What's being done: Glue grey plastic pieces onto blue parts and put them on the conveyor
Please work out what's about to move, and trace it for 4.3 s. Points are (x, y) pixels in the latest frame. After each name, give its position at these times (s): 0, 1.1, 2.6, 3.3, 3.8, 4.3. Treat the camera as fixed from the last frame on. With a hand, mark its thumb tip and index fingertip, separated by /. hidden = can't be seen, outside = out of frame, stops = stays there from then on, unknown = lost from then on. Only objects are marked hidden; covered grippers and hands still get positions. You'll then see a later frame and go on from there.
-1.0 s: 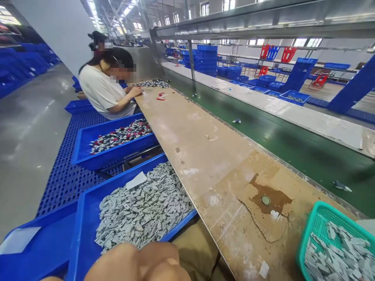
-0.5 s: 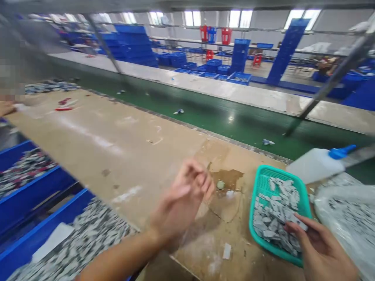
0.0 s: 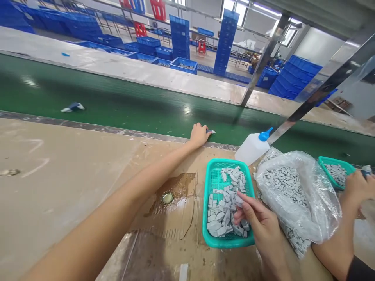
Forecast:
blue plastic part with grey tip: (210, 132) (120, 192) (128, 195) (127, 199) (133, 211) (138, 224)
small grey plastic piece: (238, 201) (165, 199) (157, 201) (157, 199) (151, 201) (151, 217)
left hand: (212, 133)/(209, 132) (122, 198)/(130, 186) (127, 200)/(135, 192) (128, 204)/(133, 199) (130, 219)/(137, 211) (134, 235)/(142, 223)
right hand: (244, 204)/(236, 194) (167, 205)/(168, 196) (165, 209)/(155, 200) (167, 207)/(150, 198) (167, 212)/(149, 204) (158, 223)/(148, 214)

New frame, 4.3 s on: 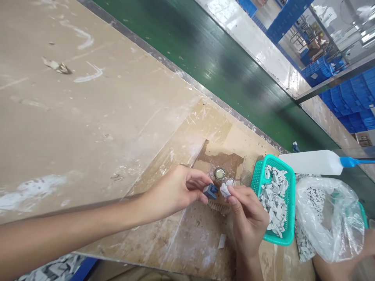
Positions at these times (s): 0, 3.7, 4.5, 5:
blue plastic part with grey tip: (211, 191) (206, 93) (205, 77) (205, 68)
blue plastic part with grey tip: (296, 146) (296, 146) (258, 109) (268, 104)
small grey plastic piece: (224, 190) (246, 97) hidden hidden
left hand: (207, 200)/(216, 193) (257, 105)/(242, 95) (240, 105)/(245, 107) (238, 100)/(237, 98)
right hand: (228, 198)/(228, 189) (260, 195)/(253, 182) (304, 200)/(288, 185) (307, 209)/(291, 190)

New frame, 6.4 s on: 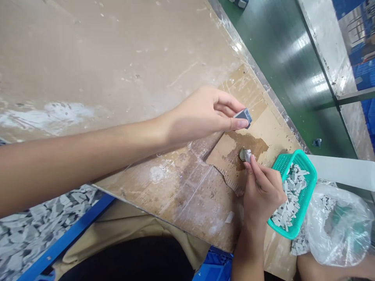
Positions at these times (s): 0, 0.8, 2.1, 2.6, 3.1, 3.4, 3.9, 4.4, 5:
blue plastic part with grey tip: (244, 118) (234, 131) (233, 164) (223, 159) (215, 132) (206, 114) (250, 56) (237, 29) outside
blue plastic part with grey tip: (317, 143) (317, 143) (317, 143) (317, 143) (317, 143) (317, 143) (317, 143) (317, 143) (371, 79)
small grey plastic piece: (247, 155) (262, 154) (260, 167) (252, 164) (249, 126) (242, 106) (291, 62) hidden hidden
left hand: (249, 126)/(249, 119) (250, 139)/(244, 135) (254, 177)/(256, 172) (249, 172)/(246, 166) (248, 142)/(252, 130) (230, 128)/(240, 109) (292, 69)/(287, 54) (289, 46)/(277, 31) (293, 73)/(284, 57)
right hand: (250, 165)/(250, 156) (264, 170)/(271, 155) (262, 183)/(275, 173) (261, 186)/(278, 172) (315, 210)/(334, 198) (336, 203)/(335, 191) (295, 181)/(287, 169) (289, 182)/(284, 179) (332, 196)/(319, 189)

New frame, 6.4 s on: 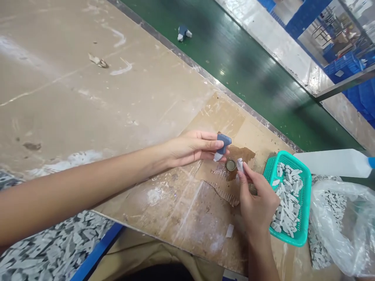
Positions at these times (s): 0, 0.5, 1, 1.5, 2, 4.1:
blue plastic part with grey tip: (223, 144) (223, 144) (224, 146) (224, 148) (223, 144) (206, 156)
small grey plastic piece: (240, 165) (232, 164) (230, 163) (231, 162) (231, 162) (253, 169)
left hand: (226, 147)/(229, 146) (226, 146)/(227, 147) (226, 149)/(227, 150) (226, 150)/(228, 151) (226, 145)/(227, 146) (241, 170)/(238, 156)
right hand: (243, 174)/(242, 163) (238, 175)/(234, 164) (237, 176)/(232, 164) (238, 174)/(233, 164) (239, 176)/(234, 163) (269, 192)/(286, 168)

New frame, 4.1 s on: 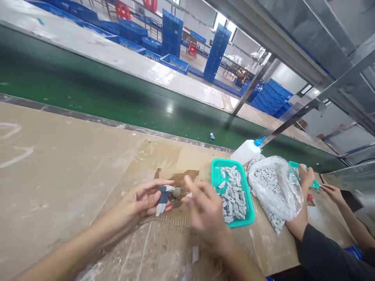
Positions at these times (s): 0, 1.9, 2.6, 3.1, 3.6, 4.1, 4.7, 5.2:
blue plastic part with grey tip: (163, 197) (124, 110) stops
blue plastic part with grey tip: (212, 137) hidden hidden (154, 184) (157, 186) (156, 186) (152, 183) (156, 194)
small grey plastic piece: (170, 188) (170, 116) hidden hidden hidden hidden hidden hidden
small grey plastic piece: hidden (225, 173) (179, 190) (175, 190) (174, 191) (175, 190) (172, 190) (175, 191)
right hand: (191, 197)/(186, 176) (226, 180)/(224, 174) (182, 194)/(180, 192) (179, 197)/(176, 192) (178, 198)/(173, 193) (179, 197)/(175, 193) (178, 197)/(171, 189) (187, 196)/(175, 188)

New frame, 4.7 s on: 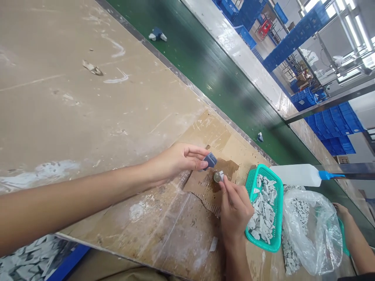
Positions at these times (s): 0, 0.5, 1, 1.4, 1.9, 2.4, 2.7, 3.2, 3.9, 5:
blue plastic part with grey tip: (210, 160) (203, 171) (202, 183) (199, 188) (195, 184) (191, 156) (186, 159) (188, 73) (179, 60) (179, 60)
blue plastic part with grey tip: (260, 137) (260, 137) (260, 137) (260, 137) (260, 137) (260, 137) (260, 137) (260, 137) (265, 112) (200, 168)
small grey plastic piece: (221, 176) (217, 177) (217, 187) (205, 187) (199, 181) (197, 149) (193, 153) (196, 74) (185, 62) (185, 62)
small grey plastic piece: hidden hidden hidden hidden hidden hidden hidden hidden (255, 190) (224, 177)
left hand: (213, 167)/(214, 158) (212, 181)/(214, 173) (213, 196)/(217, 190) (212, 198)/(218, 193) (211, 194)/(210, 192) (209, 165)/(208, 154) (215, 166)/(211, 156) (223, 82)/(218, 73) (230, 98)/(221, 100) (210, 175)/(210, 173)
right hand: (225, 186)/(223, 175) (231, 190)/(227, 176) (232, 204)/(237, 197) (225, 205)/(226, 197) (218, 201)/(216, 187) (260, 193)/(264, 175) (282, 200)/(280, 189) (284, 204)/(279, 199) (260, 198)/(255, 191) (225, 186)/(225, 177)

